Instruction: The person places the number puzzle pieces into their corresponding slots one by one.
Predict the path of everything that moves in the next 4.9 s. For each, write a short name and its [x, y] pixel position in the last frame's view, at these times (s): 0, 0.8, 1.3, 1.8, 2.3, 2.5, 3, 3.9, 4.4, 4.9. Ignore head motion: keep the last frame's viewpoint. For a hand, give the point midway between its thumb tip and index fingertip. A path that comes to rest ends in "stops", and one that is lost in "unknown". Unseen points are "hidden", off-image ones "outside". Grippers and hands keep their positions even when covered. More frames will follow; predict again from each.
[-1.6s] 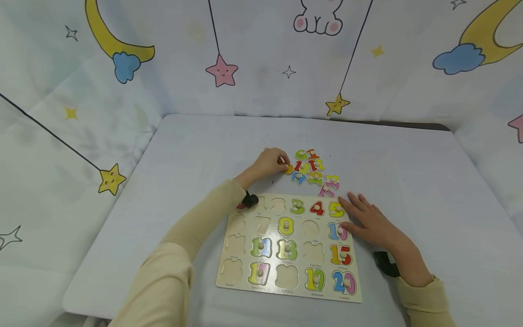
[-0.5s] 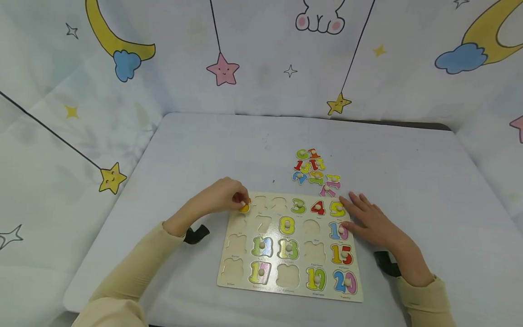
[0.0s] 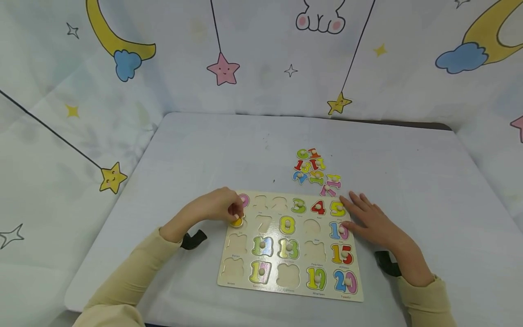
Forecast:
left hand: [239, 220] [240, 222] [240, 222] [240, 222] [242, 218] [243, 209] [270, 171] [303, 175] stops

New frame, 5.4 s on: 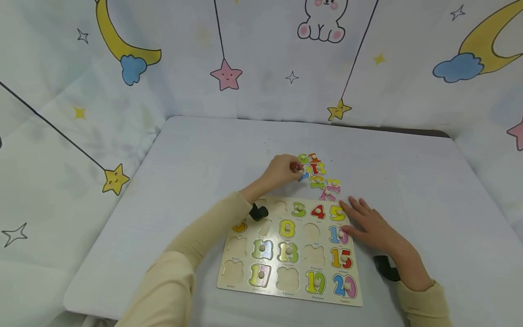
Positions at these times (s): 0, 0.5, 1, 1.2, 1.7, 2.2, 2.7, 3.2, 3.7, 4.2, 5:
blue number 2 puzzle piece: [304, 176] [296, 181] [279, 204] stops
left hand: [303, 173] [297, 181] [280, 204] [278, 205] [281, 208] [283, 207] [283, 206] [283, 207] [284, 210] [286, 189] [306, 166]

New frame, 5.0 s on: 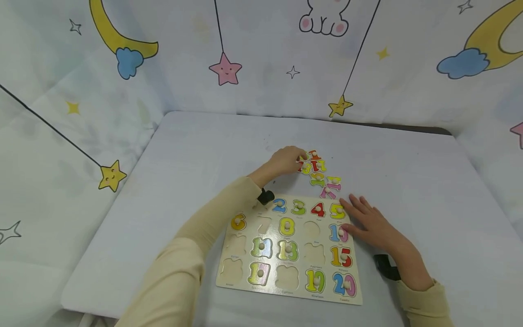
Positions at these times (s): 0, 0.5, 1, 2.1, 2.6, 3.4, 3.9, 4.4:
red and yellow number 18 puzzle piece: [305, 167] [305, 167] [305, 168] [303, 168] [294, 166] [289, 243] [291, 265] [289, 273]
left hand: [306, 163] [307, 163] [310, 164] [306, 169] [299, 167] [292, 247] [293, 268] [292, 274]

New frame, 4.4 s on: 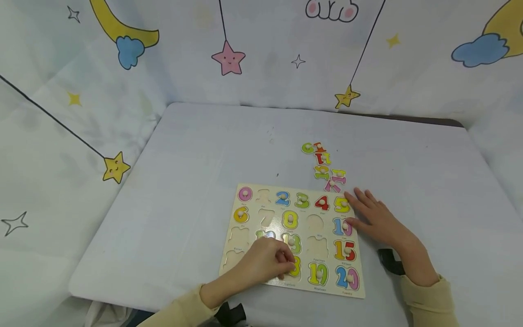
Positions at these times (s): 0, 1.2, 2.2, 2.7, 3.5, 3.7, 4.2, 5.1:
green and orange number 16 puzzle piece: [322, 173] [322, 173] [322, 173] [322, 173] [324, 174] [325, 174] [327, 174] [308, 173]
left hand: [295, 268] [297, 272] [325, 167] [327, 160] [327, 170] [329, 170] [330, 171] [307, 174]

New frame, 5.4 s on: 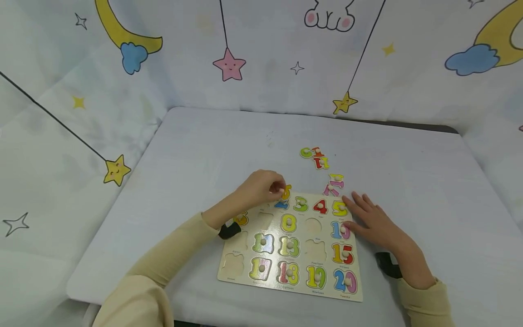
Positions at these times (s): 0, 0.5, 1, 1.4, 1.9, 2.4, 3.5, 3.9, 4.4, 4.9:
green and orange number 16 puzzle piece: [285, 192] [265, 208] [246, 235] [238, 254] [235, 265] stops
left hand: [285, 192] [264, 211] [245, 235] [237, 255] [235, 265] [233, 267] [281, 207] [329, 174] [334, 183] [336, 188]

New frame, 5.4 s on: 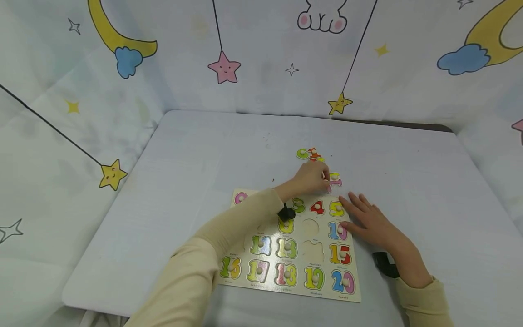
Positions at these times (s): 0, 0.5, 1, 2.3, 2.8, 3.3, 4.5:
pink number 7 puzzle piece: [326, 184] [294, 192] [267, 211] [263, 222] stops
left hand: [330, 183] [299, 189] [274, 211] [268, 221] [267, 224] [273, 218] [339, 171]

